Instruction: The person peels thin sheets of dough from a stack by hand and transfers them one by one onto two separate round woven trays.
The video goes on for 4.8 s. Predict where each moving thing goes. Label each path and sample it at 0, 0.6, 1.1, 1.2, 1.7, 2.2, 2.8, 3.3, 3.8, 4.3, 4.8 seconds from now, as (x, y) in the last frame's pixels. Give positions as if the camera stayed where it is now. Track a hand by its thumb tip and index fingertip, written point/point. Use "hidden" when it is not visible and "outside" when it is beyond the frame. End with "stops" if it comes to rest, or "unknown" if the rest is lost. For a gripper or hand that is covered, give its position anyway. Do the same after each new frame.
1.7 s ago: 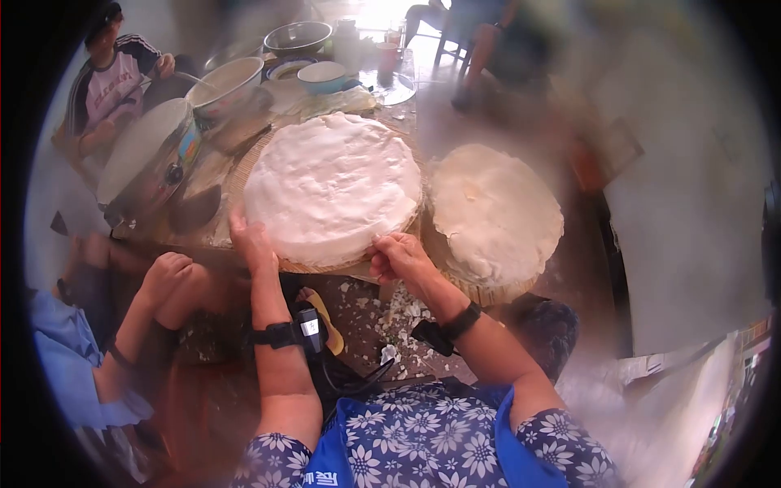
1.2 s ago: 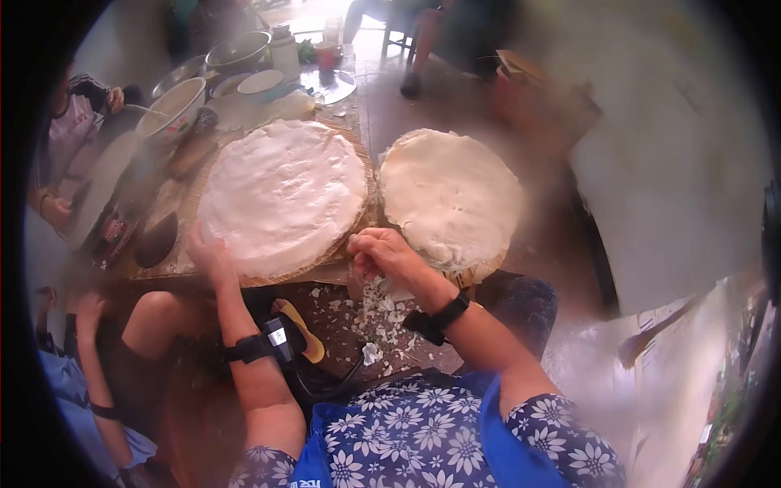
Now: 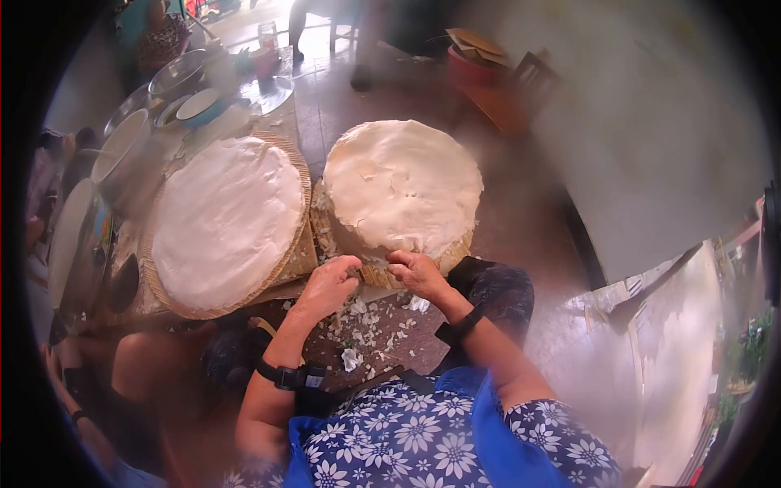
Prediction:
round white dough sheet: (227, 223) (227, 223) (227, 223) (227, 223) (227, 223) (227, 223) (227, 223) (223, 216) (222, 211) (219, 212) (231, 205)
left hand: (355, 282)/(358, 263) (357, 283)/(366, 263) (187, 254)/(195, 222) (162, 255)/(162, 230) (158, 276)/(146, 263) (157, 282)/(147, 270) (148, 282)/(135, 273) (163, 266)/(158, 249) (164, 268)/(154, 252) (166, 270)/(155, 255) (170, 261)/(155, 245)
right hand: (392, 268)/(390, 261) (391, 268)/(390, 261) (413, 267)/(412, 265) (410, 269)/(408, 267) (310, 221)/(305, 220) (294, 207)/(290, 203) (285, 208)/(284, 206) (296, 196)/(298, 197) (299, 173)/(294, 181) (285, 172)/(273, 179) (295, 160)/(294, 148)

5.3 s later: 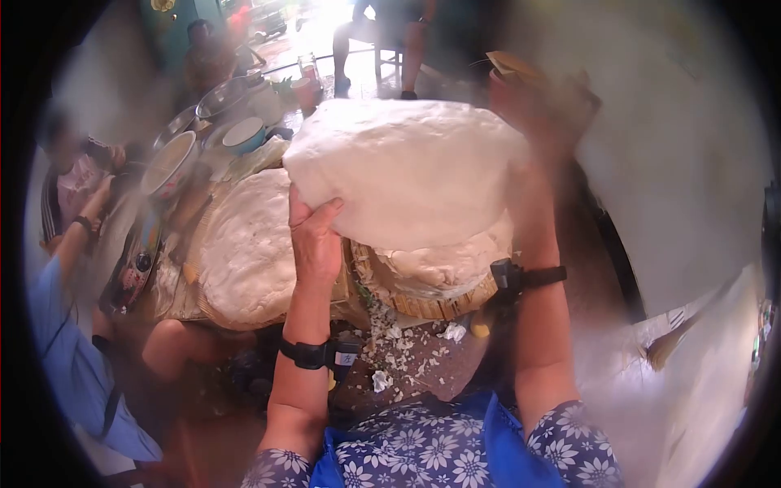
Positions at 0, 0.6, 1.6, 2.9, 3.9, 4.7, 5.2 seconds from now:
round white dough sheet: (409, 171) (442, 215) (441, 216) (428, 218) stops
round cream dough sheet: (248, 245) (248, 245) (248, 245) (248, 245) (259, 241) (259, 242) (390, 177)
left hand: (342, 202)/(318, 165) (385, 243)/(382, 238) (391, 250)/(379, 239) (223, 301)/(212, 289) (220, 288)/(217, 283) (231, 302)/(216, 284) (338, 248)/(324, 212)
right hand: (510, 166)/(511, 154) (514, 208)/(510, 200) (513, 211)/(515, 200) (386, 246)/(382, 240) (339, 234)/(341, 228) (307, 193)/(303, 189) (486, 184)/(479, 174)

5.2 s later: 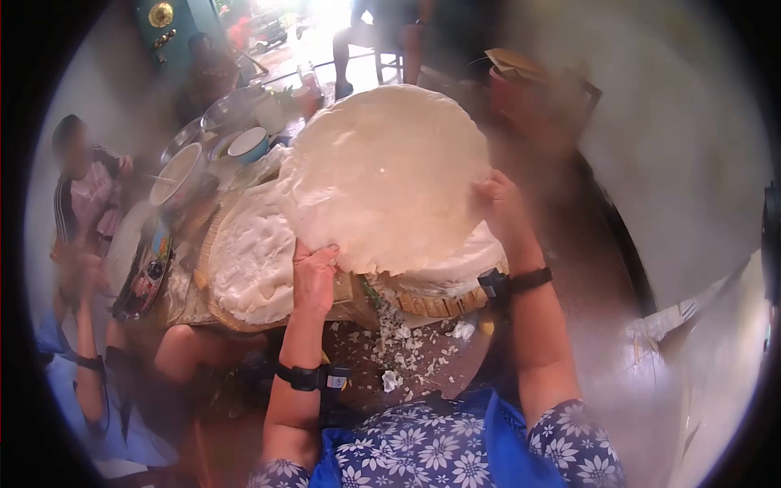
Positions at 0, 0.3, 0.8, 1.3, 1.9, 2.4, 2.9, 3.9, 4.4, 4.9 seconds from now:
round cream dough sheet: (386, 179) (443, 196) (443, 214) (441, 216) (437, 218) (430, 215) stops
torn wrinkled dough sheet: (254, 254) (254, 254) (254, 254) (254, 254) (254, 254) (254, 254) (254, 254) (265, 254) (271, 250) (263, 246)
left hand: (336, 249)/(322, 215) (398, 238)/(388, 217) (384, 243)/(378, 239) (384, 245)/(368, 235) (382, 250)/(367, 231) (362, 256)/(348, 232) (221, 318)/(211, 309) (217, 323)/(212, 316) (215, 325)/(212, 317) (209, 319)/(207, 315)
right hand: (479, 180)/(472, 172) (519, 205)/(520, 200) (508, 212)/(510, 211) (509, 213)/(516, 206) (507, 219)/(509, 209) (506, 214)/(506, 205) (389, 244)/(385, 239) (329, 241)/(329, 233) (316, 222)/(320, 226) (289, 216)/(284, 213)

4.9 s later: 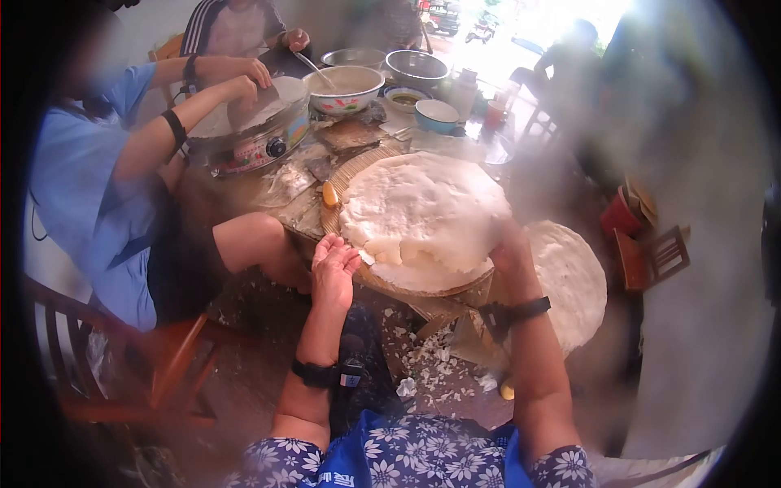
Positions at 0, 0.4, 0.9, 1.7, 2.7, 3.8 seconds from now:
torn wrinkled dough sheet: (425, 215) (431, 199) (451, 221) (544, 284) stops
left hand: (341, 243)/(336, 237) (389, 270)/(393, 267) (393, 242)/(393, 238) (525, 291)/(522, 289) (527, 291)/(524, 291) (525, 303)/(522, 303)
right hand: (498, 218)/(493, 211) (506, 182)/(503, 169) (538, 210)/(537, 198) (606, 316)/(603, 314) (605, 318)/(607, 316) (595, 317)/(600, 315)

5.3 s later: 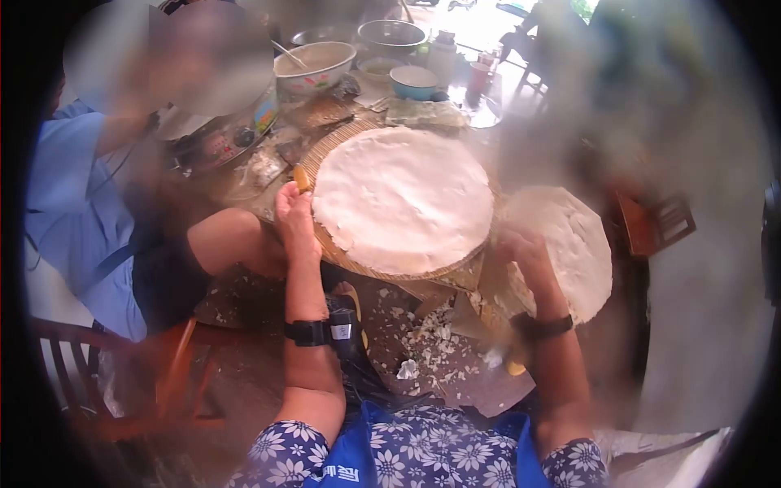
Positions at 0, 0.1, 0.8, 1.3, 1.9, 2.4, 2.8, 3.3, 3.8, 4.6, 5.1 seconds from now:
smooth white dough sheet: (403, 200) (403, 200) (403, 200) (407, 200) (412, 202) (478, 198) (579, 243) (557, 258) stops
left hand: (307, 194)/(296, 182) (306, 196)/(295, 185) (300, 194)/(291, 188) (298, 193)/(291, 186) (334, 197)/(330, 182) (415, 205)/(412, 175) (541, 233)/(540, 220) (516, 248)/(503, 237) (516, 254)/(507, 240) (507, 251)/(504, 228) (506, 250)/(498, 228)
right hand: (508, 232)/(500, 228) (500, 227)/(493, 223) (497, 224)/(494, 221) (498, 214)/(496, 215) (498, 207)/(496, 200) (567, 230)/(567, 220) (636, 277)/(636, 271) (612, 280)/(612, 275) (613, 286)/(616, 280) (610, 278)/(616, 277) (609, 276)/(608, 273)

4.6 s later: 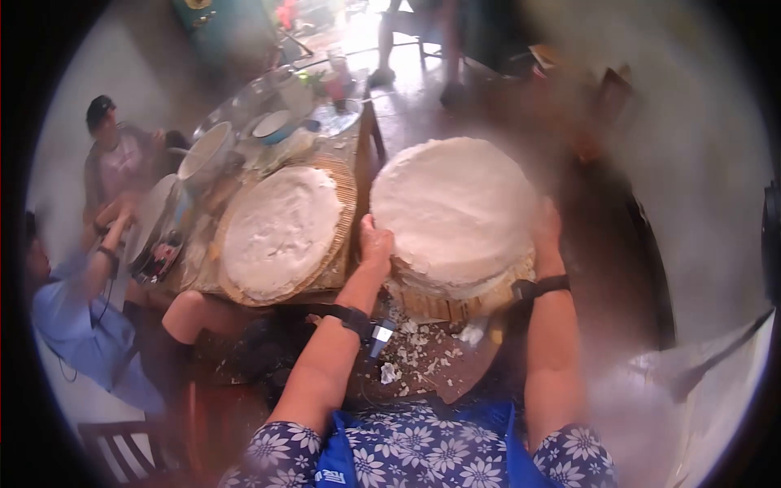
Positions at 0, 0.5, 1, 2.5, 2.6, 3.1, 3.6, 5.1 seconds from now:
smooth white dough sheet: (454, 210) (450, 210) (448, 211) (384, 220) stops
thin dough sheet with hole: (281, 232) (281, 232) (281, 232) (281, 232) (281, 232) (281, 232) (277, 231) (255, 137)
left hand: (388, 233)/(378, 213) (386, 233)/(374, 216) (385, 235)/(372, 216) (215, 269)/(210, 262) (213, 268)/(210, 261) (210, 268)/(210, 265) (212, 259)/(213, 251) (225, 253)/(239, 246)
right hand: (532, 205)/(543, 199) (531, 202)/(533, 200) (531, 204)/(536, 196) (324, 222)/(328, 218) (325, 220)/(327, 217) (318, 219)/(322, 217) (317, 227)/(322, 220) (226, 88)/(233, 79)

